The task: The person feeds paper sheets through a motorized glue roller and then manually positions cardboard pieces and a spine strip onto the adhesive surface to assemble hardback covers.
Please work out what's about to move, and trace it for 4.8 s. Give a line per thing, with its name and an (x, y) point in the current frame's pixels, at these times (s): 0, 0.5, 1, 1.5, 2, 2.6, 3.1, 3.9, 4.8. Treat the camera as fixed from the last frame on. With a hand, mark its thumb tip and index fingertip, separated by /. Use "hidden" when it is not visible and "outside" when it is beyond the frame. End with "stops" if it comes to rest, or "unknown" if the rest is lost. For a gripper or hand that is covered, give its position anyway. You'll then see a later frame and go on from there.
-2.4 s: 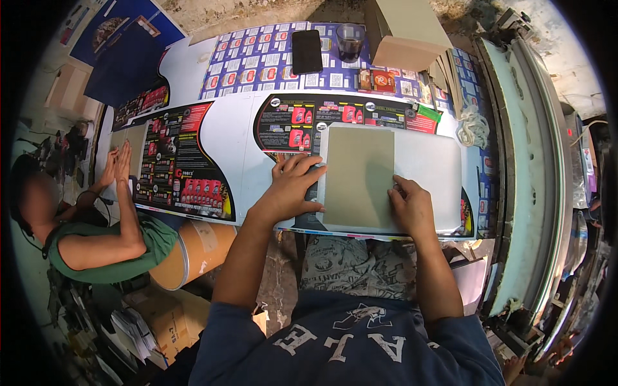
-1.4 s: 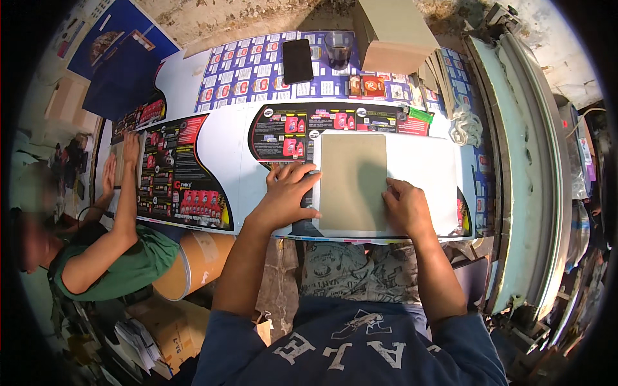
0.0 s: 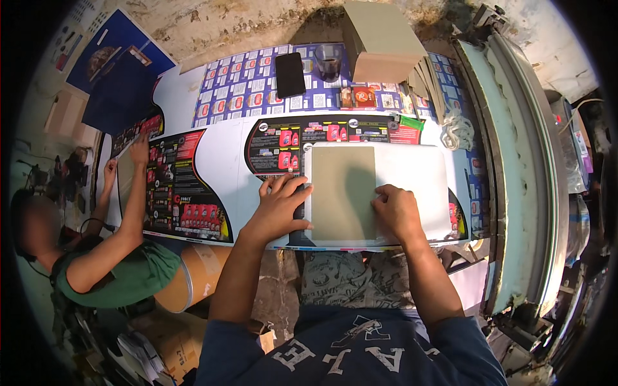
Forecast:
narrow cardboard spine strip: hidden hidden hidden (444, 92) (411, 181) (385, 193) stops
left hand: (309, 229)/(310, 190) (307, 229)/(308, 189) (361, 204)/(353, 180) (359, 205)/(352, 185) (358, 202)/(352, 183) (380, 232)/(371, 193) (378, 231)/(371, 196) (378, 230)/(371, 196) (373, 232)/(371, 194)
right hand: (377, 202)/(379, 191) (375, 202)/(379, 189) (401, 156)/(406, 155) (447, 114)/(455, 114) (415, 132)/(416, 124) (379, 153)/(381, 147) (382, 157)/(383, 147) (381, 159)/(380, 151) (380, 214)/(379, 177)

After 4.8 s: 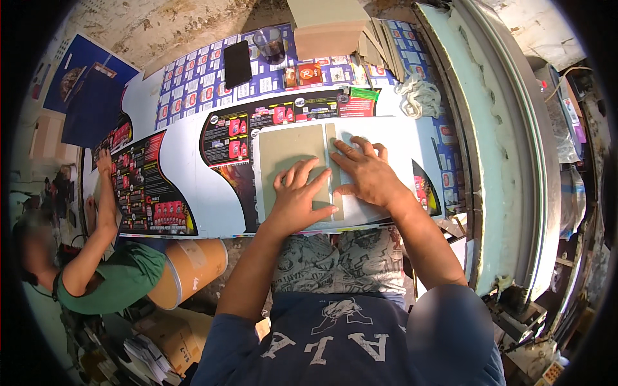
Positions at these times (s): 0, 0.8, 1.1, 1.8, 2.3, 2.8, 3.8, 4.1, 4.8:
grey cardboard panel: hidden hidden (326, 2) outside (388, 168) (374, 167) stops
left hand: (333, 212)/(327, 174) (339, 191)/(337, 160) (378, 160)/(380, 142) (317, 12)/(312, 5) (369, 128)/(371, 99) (340, 210)/(335, 157) stops
right hand: (338, 193)/(335, 155) (420, 192)/(436, 179) (407, 208)/(427, 187) (410, 224)/(421, 207) (422, 182)/(429, 161) (404, 172)/(410, 157) (404, 172)/(407, 162) (402, 171)/(405, 165) (351, 164)/(353, 140)

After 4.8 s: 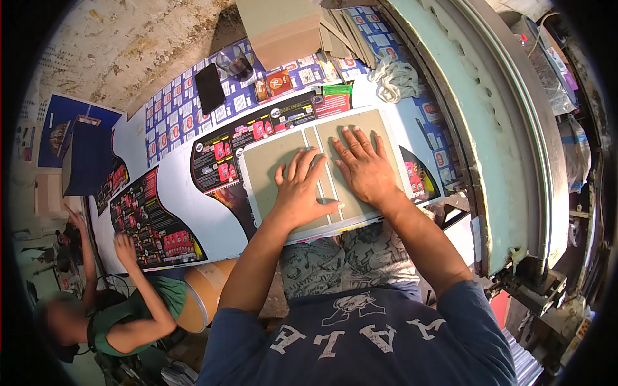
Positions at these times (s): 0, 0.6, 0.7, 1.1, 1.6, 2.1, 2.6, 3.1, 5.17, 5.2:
grey cardboard panel: (283, 183) (286, 186) (276, 189) (238, 205) (185, 222) (192, 222) (170, 265) hidden hidden hidden
blue and white cover sheet: (323, 175) (324, 173) (313, 175) (264, 189) (207, 212) (208, 211) (181, 264) hidden hidden hidden
narrow cardboard spine strip: (323, 176) (328, 174) (316, 178) (264, 193) (209, 216) (195, 237) (178, 263) hidden hidden hidden
grey cardboard panel: (358, 164) (360, 161) (351, 160) (287, 180) (225, 207) (218, 200) (190, 263) hidden hidden hidden
blue and white cover sheet: hidden hidden hidden hidden hidden hidden hidden (552, 122) (536, 116) (535, 117)
left hand: (335, 207)/(323, 159) (320, 192)/(305, 154) (305, 187)/(292, 158) (233, 211)/(222, 190) (189, 219)/(176, 202) (240, 220)/(234, 196) (266, 217)/(259, 196) (307, 188)/(303, 171) (504, 141)/(510, 131) (505, 142)/(511, 133)
right hand: (339, 162)/(336, 138) (337, 164)/(334, 138) (339, 167)/(339, 139) (411, 248)/(416, 237) (412, 260)/(427, 253) (423, 266)/(434, 259) (528, 274)/(531, 275) (568, 129)/(569, 123) (517, 103)/(532, 97) (517, 103)/(532, 97)

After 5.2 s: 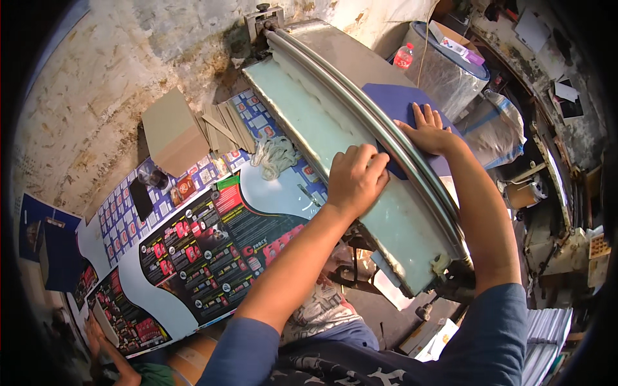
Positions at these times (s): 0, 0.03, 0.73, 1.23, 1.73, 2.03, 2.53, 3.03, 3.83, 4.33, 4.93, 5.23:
blue and white cover sheet: (408, 127) (407, 128) (281, 199) (229, 292) (233, 252) stops
grey cardboard panel: hidden hidden hidden hidden (167, 119) (167, 119) (171, 118) (148, 116) (216, 255) (217, 262) stops
left hand: (381, 169)/(381, 157) (382, 169)/(383, 159) (244, 234)/(239, 228) (175, 282)/(175, 281) (187, 250)/(178, 246) (179, 258)/(166, 249) (187, 296)/(174, 286) (184, 292)/(171, 281) (199, 280)/(190, 266) (217, 302)/(200, 272) stops
right hand: (394, 122)/(417, 104) (394, 123)/(416, 105) (372, 251)/(378, 201) (312, 212)/(307, 200) (269, 179)/(265, 169) (198, 135)/(187, 115) (198, 126)/(192, 120) (168, 95)/(161, 90) (246, 252)/(244, 236) (249, 255)/(248, 242) stops

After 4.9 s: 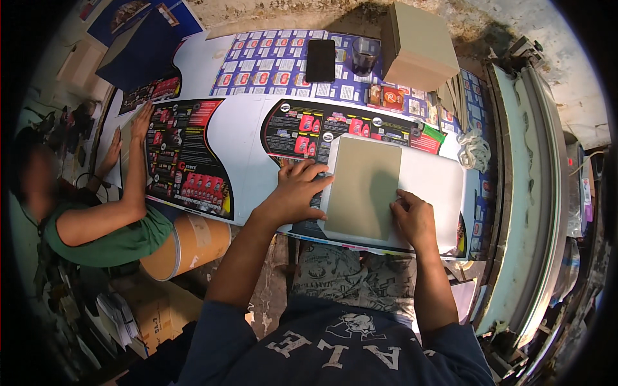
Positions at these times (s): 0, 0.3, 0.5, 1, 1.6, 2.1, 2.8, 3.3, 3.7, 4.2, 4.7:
narrow cardboard spine strip: hidden hidden hidden hidden hidden hidden hidden hidden (449, 82) (460, 191) (405, 194)
left hand: (321, 220)/(331, 180) (320, 220)/(331, 180) (320, 219)/(331, 180) (319, 219)/(330, 179) (314, 219)/(325, 179) (312, 218)/(324, 179) (316, 218)/(325, 170) (295, 227)/(285, 196) (291, 222)/(290, 199) (399, 220)/(400, 193) (397, 228)/(395, 202)
right hand: (394, 205)/(399, 191) (394, 205)/(399, 191) (394, 205)/(398, 192) (394, 204)/(400, 194) (388, 208)/(395, 199) (386, 208)/(393, 200) (384, 201)/(388, 194) (432, 97)/(443, 95) (445, 96)/(447, 99) (509, 189)/(512, 185) (420, 166)/(422, 144)

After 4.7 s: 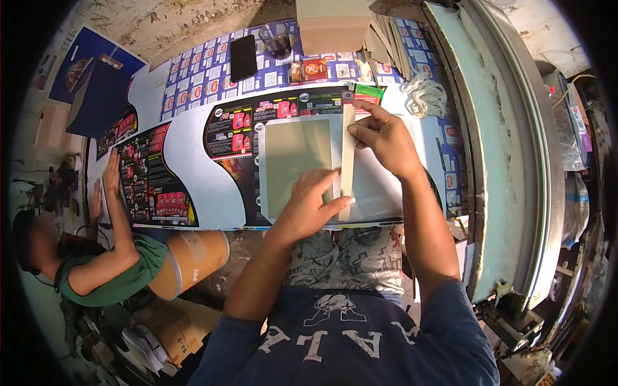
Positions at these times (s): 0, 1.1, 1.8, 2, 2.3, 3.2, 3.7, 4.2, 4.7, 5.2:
left hand: (348, 200)/(341, 172) (336, 212)/(333, 173) (336, 212)/(333, 173) (333, 194)/(329, 161) (329, 186)/(323, 156) (335, 202)/(333, 165) (336, 204)/(332, 167) unknown
right hand: (353, 128)/(353, 105) (345, 133)/(342, 117) (343, 133)/(341, 119) (345, 158)/(342, 131) (346, 202)/(340, 165) (347, 200)/(342, 162) (347, 201)/(343, 162) (346, 201)/(342, 161) (345, 200)/(339, 161) (418, 200)/(433, 186)

